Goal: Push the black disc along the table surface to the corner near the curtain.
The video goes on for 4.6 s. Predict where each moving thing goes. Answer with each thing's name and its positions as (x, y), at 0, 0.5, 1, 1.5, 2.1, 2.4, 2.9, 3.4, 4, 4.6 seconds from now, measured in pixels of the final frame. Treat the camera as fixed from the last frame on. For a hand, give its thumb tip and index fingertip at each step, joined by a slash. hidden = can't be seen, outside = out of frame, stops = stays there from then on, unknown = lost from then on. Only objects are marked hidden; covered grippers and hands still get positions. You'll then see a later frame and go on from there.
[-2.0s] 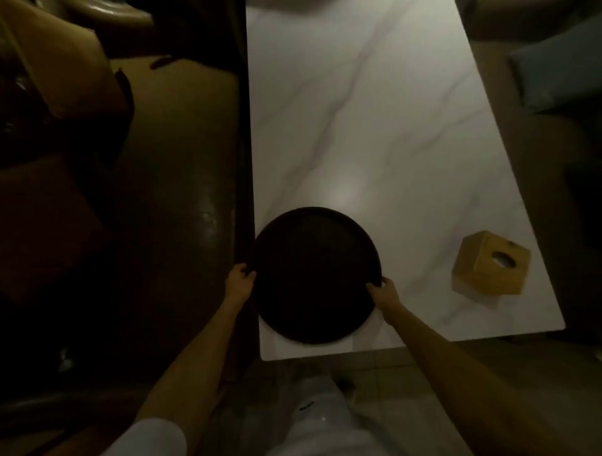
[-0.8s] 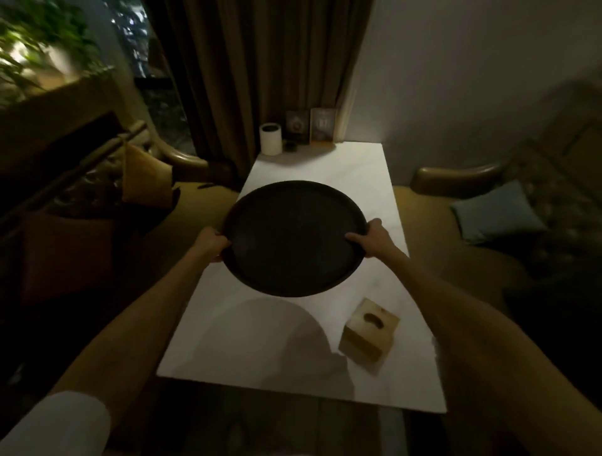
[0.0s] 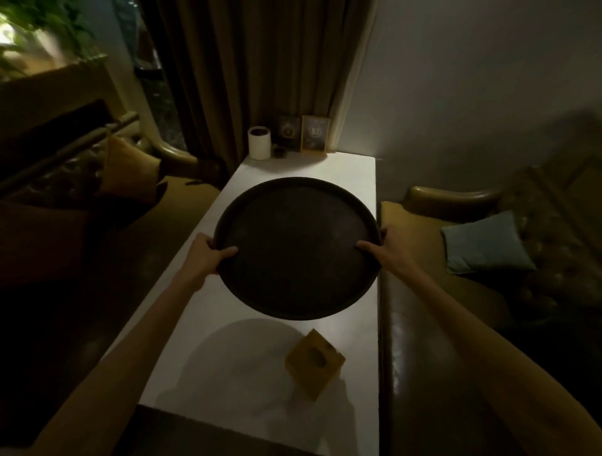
round black tray: (298, 247) (260, 231) (247, 260) (281, 181) (283, 165) (281, 165) (302, 148) (320, 118) (330, 129) (318, 147)
left hand: (236, 249)/(219, 244) (196, 277)/(176, 280) (177, 326)/(140, 341) (232, 245)/(214, 259) (237, 228)/(219, 240) (231, 220)/(214, 231) (260, 185)/(247, 191) (288, 153)/(282, 158) (311, 139)/(295, 159) (298, 173)/(290, 177)
right hand: (357, 243)/(375, 234) (283, 212)/(290, 204) (253, 237)/(255, 226) (264, 182)/(260, 176) (265, 168)/(258, 162) (274, 163)/(270, 156) (303, 149)/(304, 146) (315, 129)/(317, 127) (338, 137)/(343, 135) (328, 155)/(333, 155)

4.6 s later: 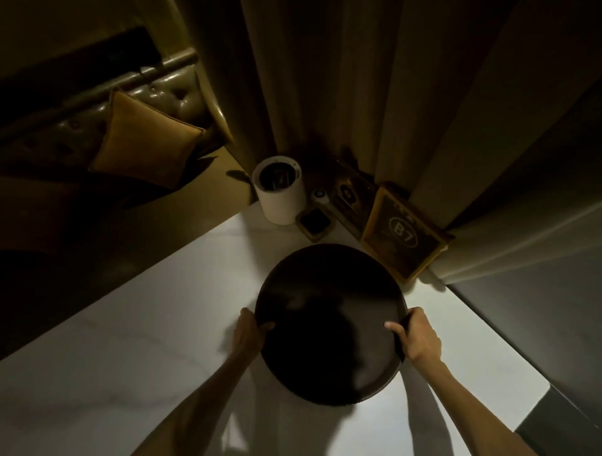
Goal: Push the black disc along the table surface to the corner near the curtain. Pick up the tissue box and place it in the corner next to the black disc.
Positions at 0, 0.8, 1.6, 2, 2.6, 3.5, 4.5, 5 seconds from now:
round black tray: (331, 323) (328, 312) (327, 315) (328, 315) (330, 312) stops
left hand: (276, 323)/(254, 320) (305, 359)/(284, 329) (307, 356)/(280, 328) (306, 354)/(276, 328) (294, 357)/(275, 328) outside unknown
right hand: (385, 318)/(406, 322) (357, 361)/(379, 328) (360, 354)/(386, 328) (359, 351)/(388, 327) (361, 359)/(384, 331) outside unknown

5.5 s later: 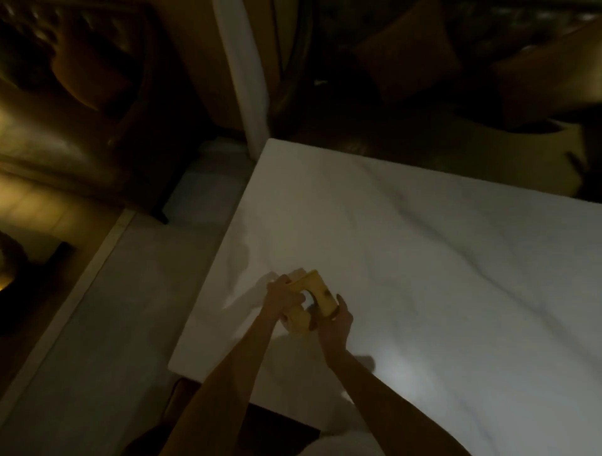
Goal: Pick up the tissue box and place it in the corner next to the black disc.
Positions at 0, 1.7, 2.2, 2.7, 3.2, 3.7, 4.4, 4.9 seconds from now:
wooden tissue box: (309, 301) outside outside outside outside outside outside outside
left hand: (306, 299)/(291, 283) outside outside outside outside outside outside outside
right hand: (308, 302)/(326, 296) outside outside outside outside outside outside outside

